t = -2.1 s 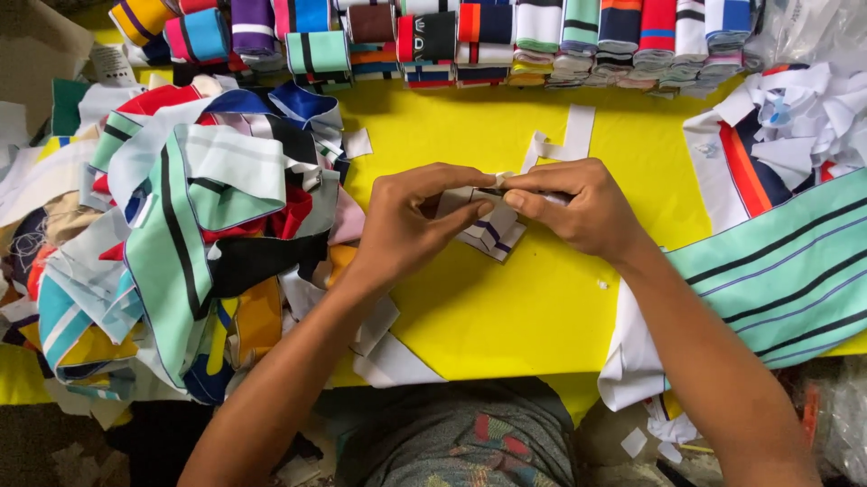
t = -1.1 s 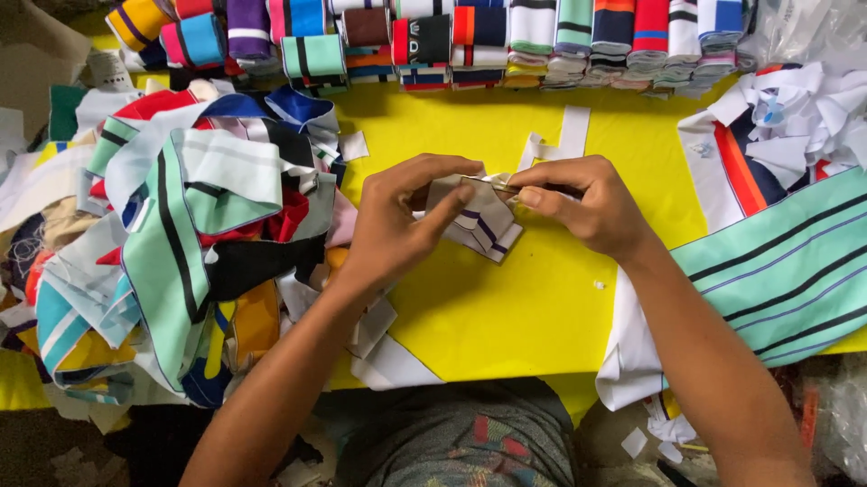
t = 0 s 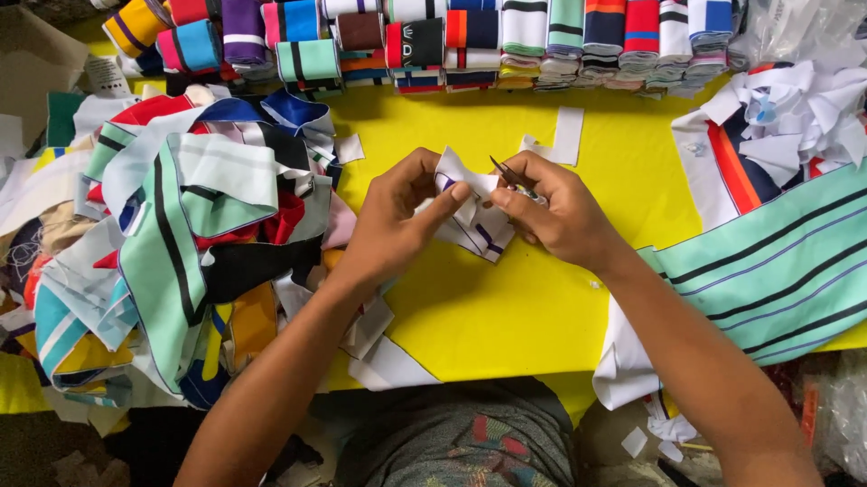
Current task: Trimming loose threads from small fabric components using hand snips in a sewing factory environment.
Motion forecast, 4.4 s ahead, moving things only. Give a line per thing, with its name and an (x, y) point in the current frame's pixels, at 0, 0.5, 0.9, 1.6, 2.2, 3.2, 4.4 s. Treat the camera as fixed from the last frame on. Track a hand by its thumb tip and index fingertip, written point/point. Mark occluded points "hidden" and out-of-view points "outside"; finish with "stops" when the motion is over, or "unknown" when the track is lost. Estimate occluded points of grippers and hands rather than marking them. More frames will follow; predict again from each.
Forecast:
black thread snips with white-wrapped handle: (523, 187) (528, 155) (528, 155) (527, 172) (524, 192) (523, 196) (523, 186)
left hand: (464, 195)/(461, 184) (450, 175)/(441, 174) (442, 181)/(452, 170) (456, 185)/(467, 163) (454, 193)/(464, 161) (473, 203)/(476, 178) (471, 197)/(474, 167)
right hand: (496, 195)/(492, 197) (497, 168)/(495, 170) (500, 170)/(502, 170) (505, 178)/(488, 179) (517, 199)/(493, 194) (518, 198)/(495, 199) (510, 186)/(489, 188)

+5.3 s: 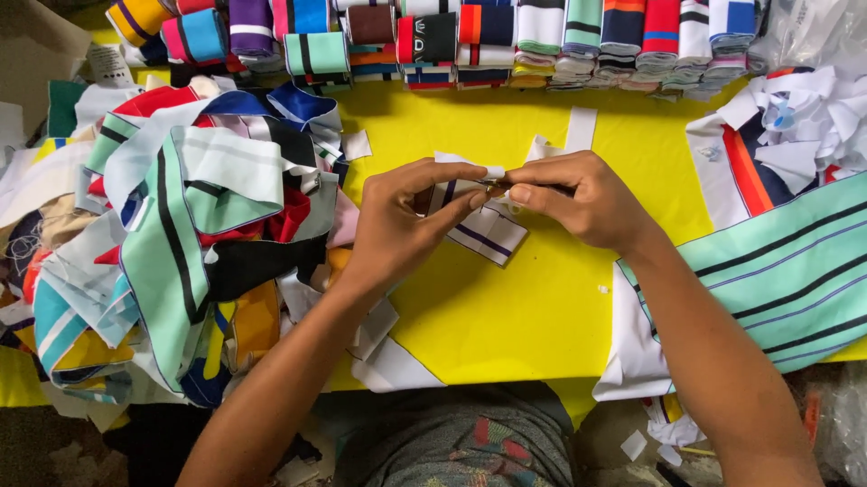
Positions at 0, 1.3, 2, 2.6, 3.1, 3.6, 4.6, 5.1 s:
left hand: (483, 198)/(486, 167) (488, 201)/(491, 173) (488, 202)/(494, 174) (472, 190)/(499, 167) (459, 180)/(470, 153) (467, 187)/(475, 165) (480, 205)/(491, 170) (479, 207)/(489, 169)

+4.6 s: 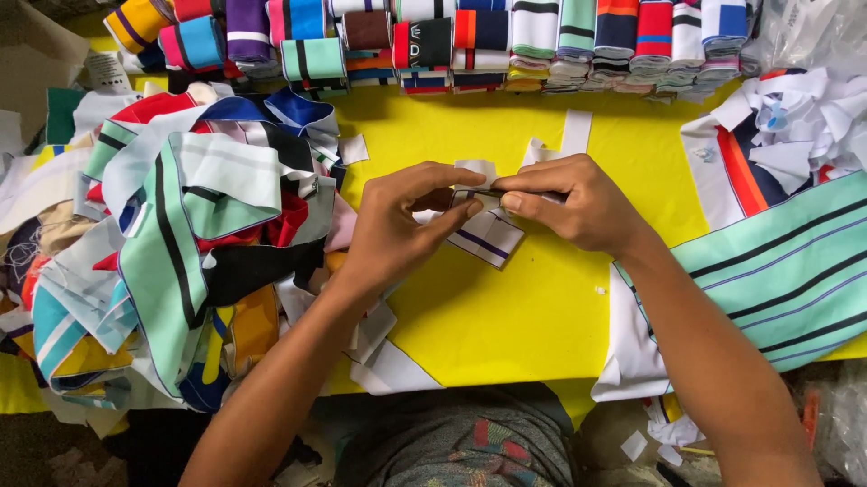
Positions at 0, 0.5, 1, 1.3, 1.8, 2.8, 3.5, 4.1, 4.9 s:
black thread snips with white-wrapped handle: (526, 193) (527, 193) (526, 196) (526, 197) (528, 198) (528, 197) (529, 198) (560, 177) (561, 166)
right hand: (509, 194)/(488, 191) (510, 191)/(489, 190) (509, 198)/(488, 197) (510, 195)/(490, 196) (507, 199)/(483, 200) (507, 198)/(484, 194) (506, 200)/(486, 200) (536, 181)/(513, 170) (482, 234)/(471, 176)

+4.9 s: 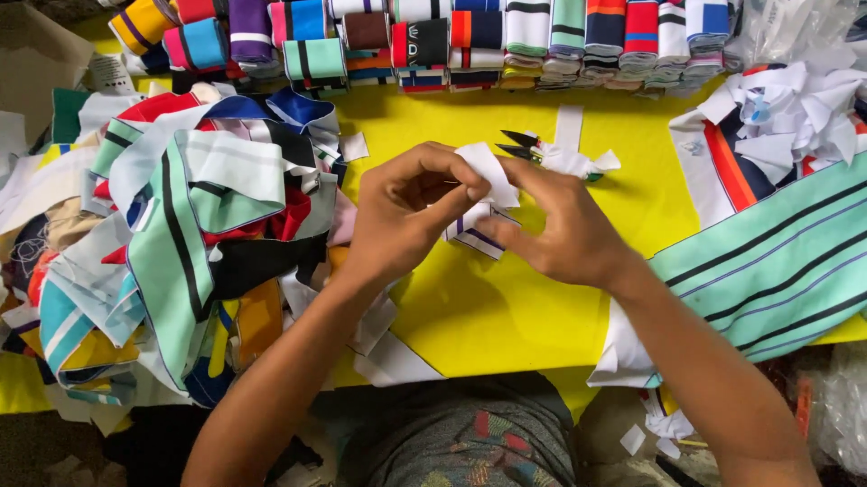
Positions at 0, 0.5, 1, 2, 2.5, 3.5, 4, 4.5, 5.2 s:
white fabric band with purple stripe: (477, 227) (461, 218) (461, 218) (461, 218) (461, 218) (461, 218) (491, 215) (489, 187) (471, 196)
long narrow white fabric trimming: (485, 173) (386, 148) (556, 273) (554, 254) (776, 180) hidden hidden hidden hidden
flat white fabric strip: (568, 130) (568, 130) (568, 130) (537, 169) (720, 105) hidden hidden hidden hidden
left hand: (484, 190)/(477, 177) (277, 112)/(258, 116) (587, 273)/(594, 163) (621, 200)/(646, 180) outside/(859, 142) (696, 164)/(691, 177) (487, 201)/(498, 178) (481, 167)/(489, 158) (453, 169)/(440, 143)
right hand: (482, 225)/(470, 170) (540, 241)/(527, 231) (604, 192)/(590, 185) (583, 253)/(576, 196) (728, 215)/(713, 207) outside (508, 223)/(504, 201) (504, 159)/(518, 105) (566, 188)/(557, 167)

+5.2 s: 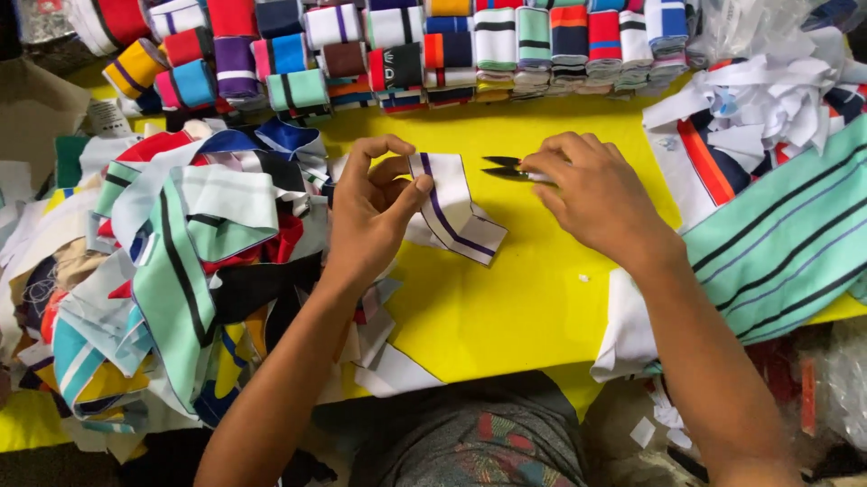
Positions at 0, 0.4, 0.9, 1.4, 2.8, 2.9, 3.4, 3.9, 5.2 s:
black thread snips with white-wrapped handle: (534, 172) (632, 172) stops
white fabric band with purple stripe: (450, 206) (484, 216) (483, 212) (458, 212) (455, 198) (454, 197) (454, 198) (456, 202) (451, 208)
left hand: (427, 183)/(412, 158) (446, 206)/(455, 181) (457, 204)/(464, 163) (447, 193)/(454, 160) (442, 188)/(425, 137) (437, 187)/(424, 148) (444, 192)/(441, 162) (441, 193)/(449, 174) (449, 196)/(433, 150)
right hand: (543, 191)/(532, 171) (616, 191)/(634, 170) (488, 198)/(473, 141) (470, 180)/(463, 163) (469, 180)/(468, 156) (471, 179)/(471, 158) (458, 186)/(453, 164) (465, 189)/(458, 166) (467, 185)/(460, 160)

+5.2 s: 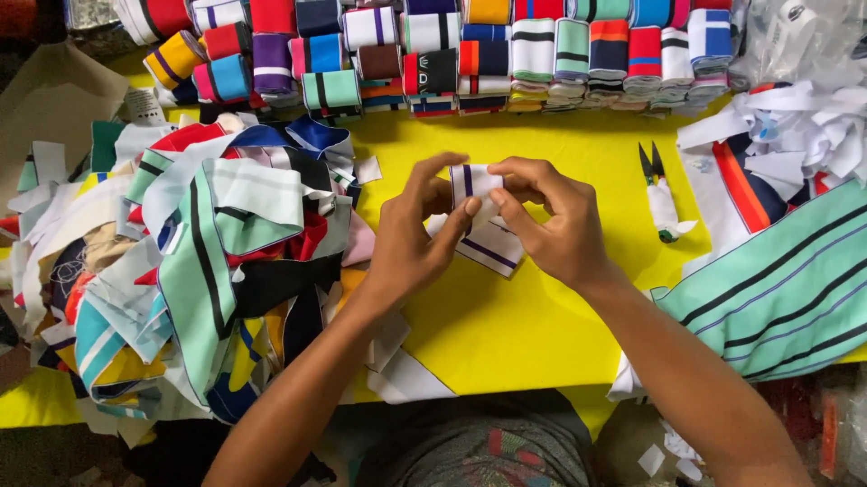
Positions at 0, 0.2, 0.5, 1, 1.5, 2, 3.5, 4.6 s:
white fabric band with purple stripe: (482, 216) (484, 219) (482, 214) (480, 224) (488, 220) (489, 206) (474, 199) (465, 200)
left hand: (476, 203)/(464, 157) (472, 204)/(478, 176) (470, 205)/(480, 177) (476, 195)/(479, 184) (483, 205)/(481, 178) (474, 199)/(481, 176) (471, 200)/(442, 143) (464, 198)/(465, 183)
right hand: (495, 194)/(491, 168) (498, 191)/(488, 180) (492, 201)/(488, 177) (498, 190)/(495, 181) (505, 196)/(499, 181) (506, 191)/(497, 173) (498, 197)/(500, 163) (473, 214)/(463, 167)

